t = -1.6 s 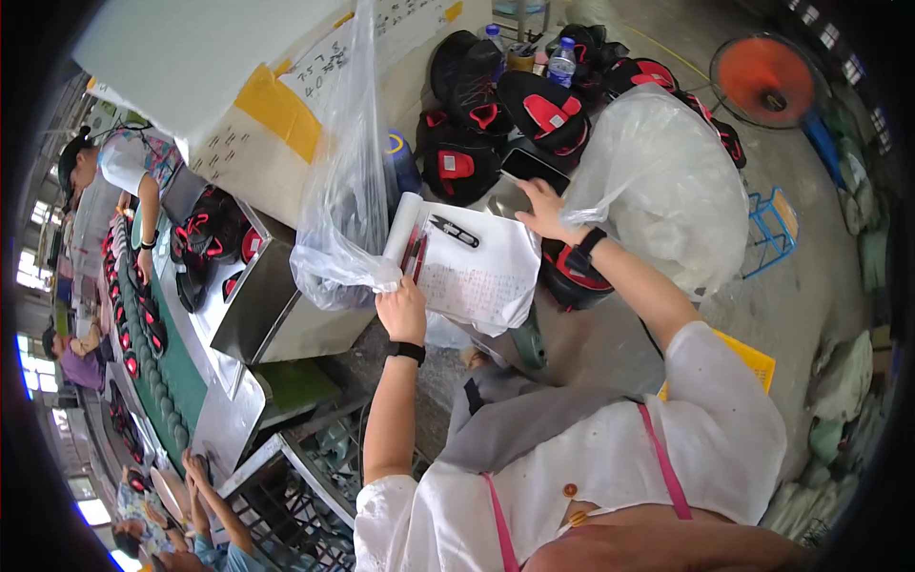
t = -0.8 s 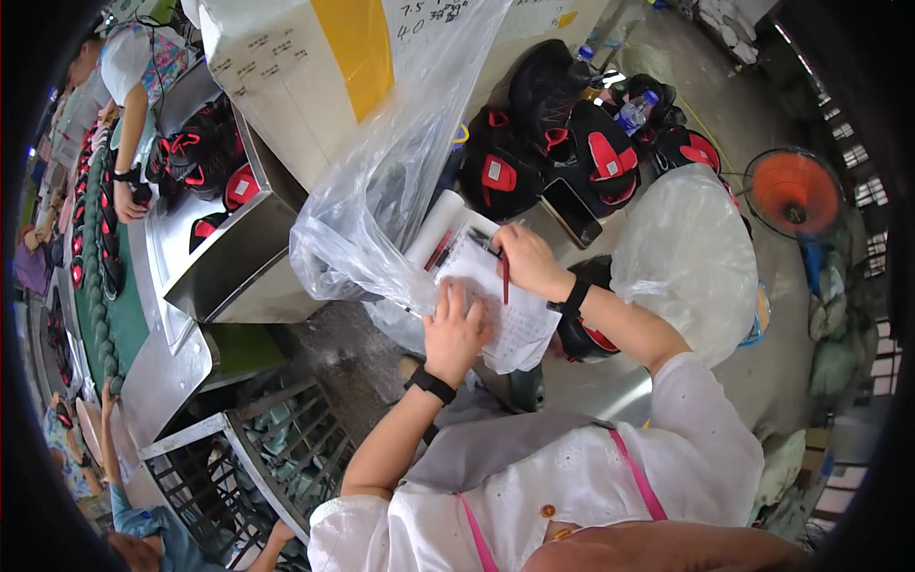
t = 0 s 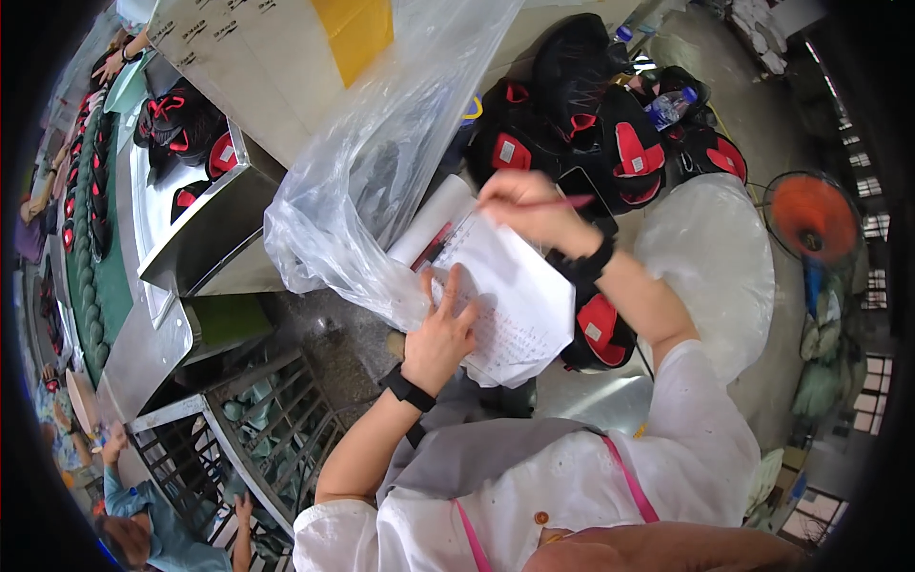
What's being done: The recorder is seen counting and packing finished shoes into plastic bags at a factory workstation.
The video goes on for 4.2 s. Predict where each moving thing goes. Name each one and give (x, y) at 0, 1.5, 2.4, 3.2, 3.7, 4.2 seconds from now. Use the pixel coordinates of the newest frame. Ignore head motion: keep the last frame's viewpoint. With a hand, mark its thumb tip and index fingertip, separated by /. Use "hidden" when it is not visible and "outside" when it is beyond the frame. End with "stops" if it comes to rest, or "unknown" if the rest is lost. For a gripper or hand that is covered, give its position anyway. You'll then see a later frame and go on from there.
red pen: (546, 204) (502, 251) (506, 230) (517, 202) (526, 246) (511, 221)
left hand: (466, 331)/(475, 309) (463, 331)/(463, 307) (465, 330)/(463, 304) (473, 321)/(468, 294) (452, 313)/(452, 293) (461, 305)/(460, 287)
right hand: (488, 208)/(482, 207) (466, 265)/(472, 259) (469, 249)/(477, 247) (478, 208)/(482, 206) (485, 251)/(482, 244) (475, 240)/(479, 233)

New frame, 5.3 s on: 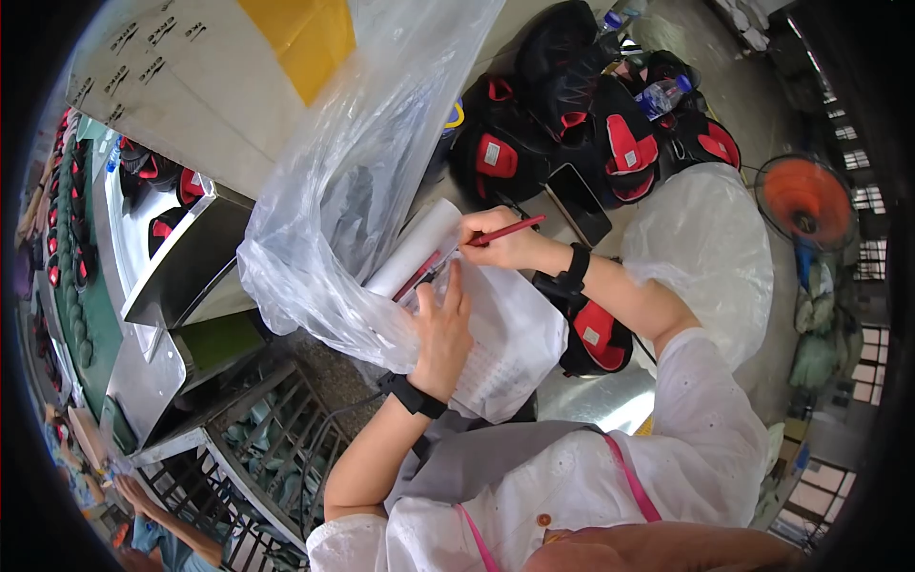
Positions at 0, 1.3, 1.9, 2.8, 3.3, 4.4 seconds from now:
red pen: (506, 230) (504, 231) (503, 230) (504, 230) (505, 220) (425, 254)
left hand: (454, 321)/(453, 303) (456, 321)/(454, 300) (454, 322)/(453, 302) (455, 322)/(454, 299) (458, 316)/(457, 292) (408, 309)/(423, 297)
right hand: (465, 252)/(472, 247) (465, 249)/(472, 243) (465, 251)/(474, 244) (465, 254)/(473, 246) (466, 246)/(474, 242) (483, 446)/(478, 432)

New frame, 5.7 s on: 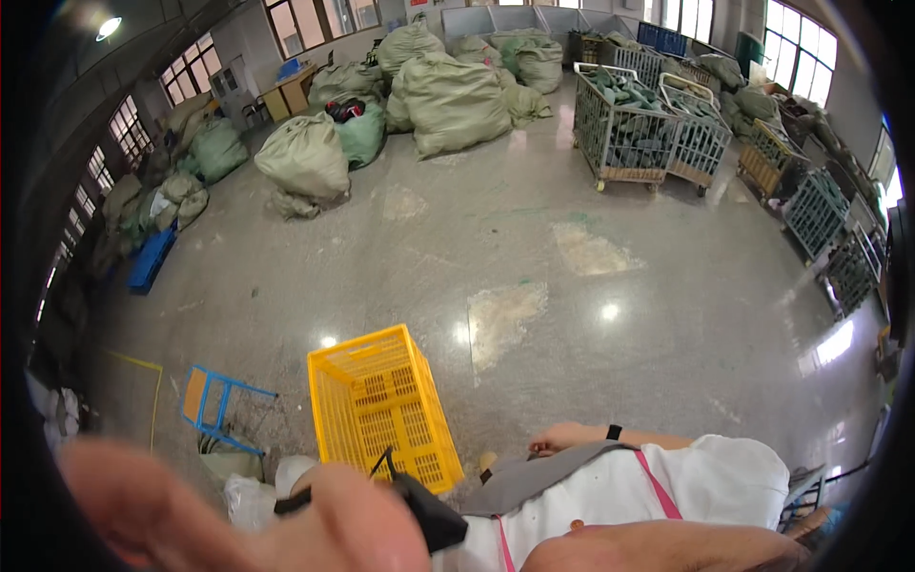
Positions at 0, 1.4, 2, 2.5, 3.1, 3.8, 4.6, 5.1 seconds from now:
right hand: (540, 456)/(533, 450) (613, 217)/(615, 221) (543, 111)/(543, 113) (551, 96)/(551, 100) (569, 83)/(569, 86) (575, 74)/(575, 77) (547, 54)/(546, 53) (546, 55)/(545, 56)

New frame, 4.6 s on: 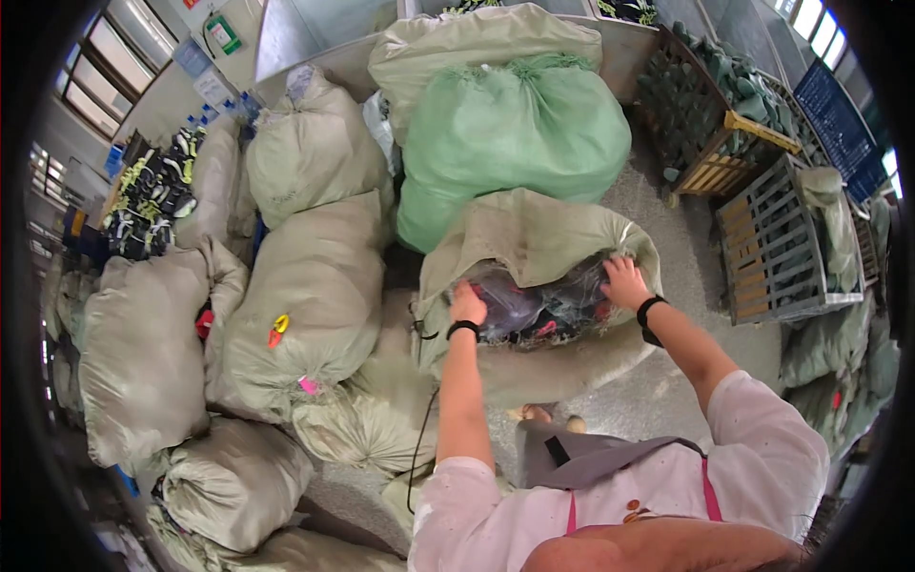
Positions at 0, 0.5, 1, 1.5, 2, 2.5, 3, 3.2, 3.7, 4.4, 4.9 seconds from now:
open beige woven sack: (540, 293) (531, 290) (534, 290) (542, 281) (538, 302) (550, 285) (533, 295) (535, 289) (557, 272) stops
clear bag of shoe uppers and white pieces: (503, 305) (510, 309) (538, 317) (504, 302) (486, 300) (481, 270) (464, 308) (438, 324) (497, 347) (488, 364) (547, 420)
clear bag of black shoe uppers: (576, 297) (580, 272) (592, 269) (598, 265) (574, 267) (577, 260) (570, 265) (566, 266) (603, 244) (599, 284) (571, 331)
left hand: (479, 301)/(463, 280) (500, 331)/(486, 319) (572, 378)/(562, 365) (509, 330)/(494, 336) (488, 334)/(468, 340) (480, 301)/(462, 317) (511, 277)/(502, 267) (471, 293)/(464, 294) (491, 396)/(485, 396) (520, 358)/(516, 334) (596, 370)/(586, 347)
right hand: (604, 292)/(602, 264) (598, 254)/(594, 235) (614, 251)/(607, 248) (647, 243)/(639, 237) (626, 254)/(614, 242) (638, 247)/(636, 239) (603, 255)/(598, 239) (609, 250)/(605, 238) (642, 224)/(638, 219) (634, 270)/(626, 262) (594, 390)/(596, 387)

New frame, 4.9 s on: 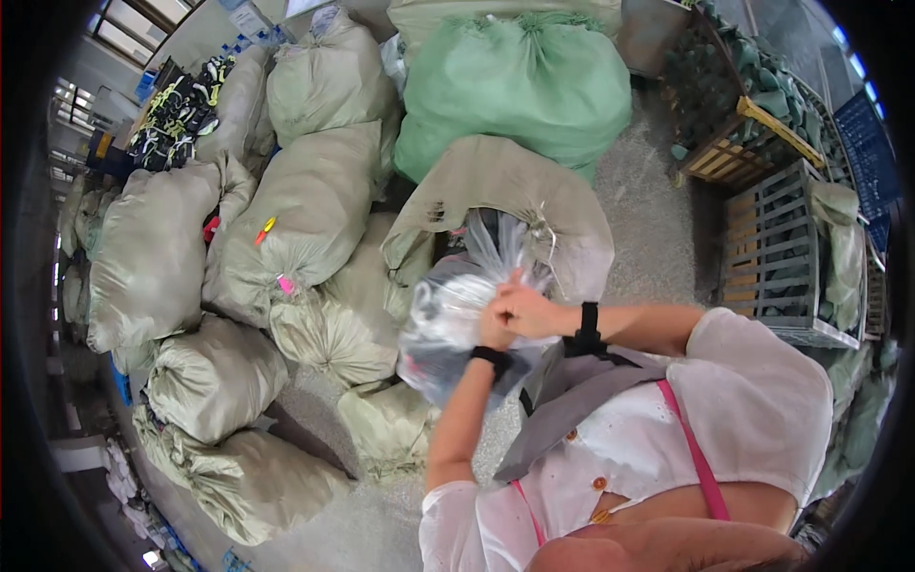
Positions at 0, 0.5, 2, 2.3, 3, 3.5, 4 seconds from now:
open beige woven sack: (508, 207) (506, 208) (503, 225) stops
clear bag of shoe uppers and white pieces: (450, 336) (462, 353) (490, 505) (452, 493) (502, 513) hidden hidden
clear bag of black shoe uppers: (496, 260) (504, 283) (480, 410) (483, 388) (536, 396) (564, 398) (551, 414)
clear bag of black shoe uppers: hidden hidden (532, 261) (535, 237) (474, 369) (500, 428) (497, 456)
left hand: (522, 309)/(516, 284) (522, 339)/(512, 332) (485, 484)/(492, 491) (477, 451)/(467, 449) (510, 464)/(490, 457) (501, 435)/(482, 432) (480, 430)/(465, 422)
right hand: (504, 321)/(506, 319) (541, 250)/(523, 228) (541, 250)/(538, 226) (542, 305)/(519, 292) (509, 445)/(490, 445) (527, 270)/(509, 274) (567, 249)/(567, 248)

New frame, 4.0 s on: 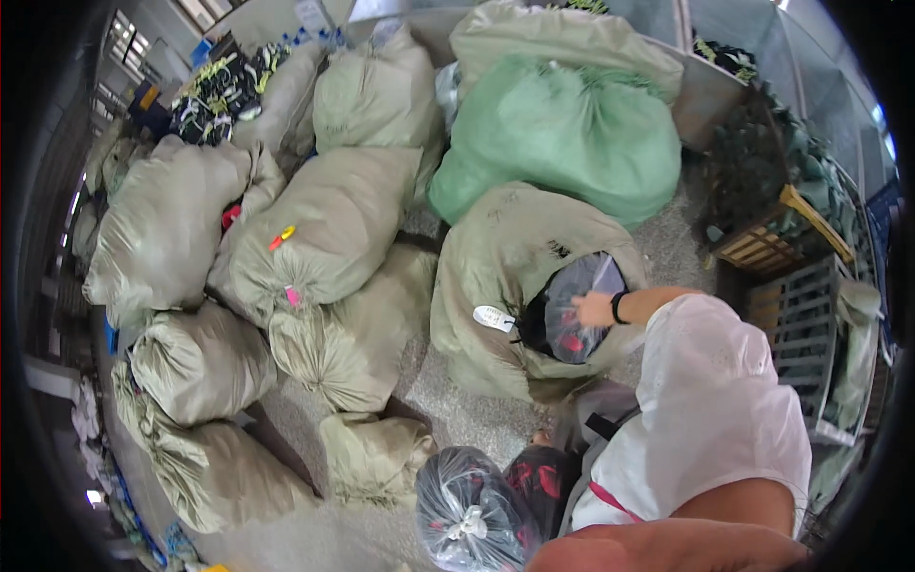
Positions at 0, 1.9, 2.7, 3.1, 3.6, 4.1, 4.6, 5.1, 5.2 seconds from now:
clear bag of black shoe uppers: (540, 482) outside hidden hidden hidden outside outside outside outside
clear bag of black shoe uppers: (475, 512) outside outside outside outside outside outside hidden hidden
clear bag of black shoe uppers: (580, 306) (341, 534) (253, 559) (249, 541) outside outside hidden hidden hidden
left hand: (464, 483)/(450, 471) outside outside outside outside outside outside outside outside
right hand: (595, 317)/(594, 316) (310, 498)/(297, 501) (240, 542)/(239, 545) (244, 539)/(244, 540) (205, 565)/(203, 566) outside outside outside outside

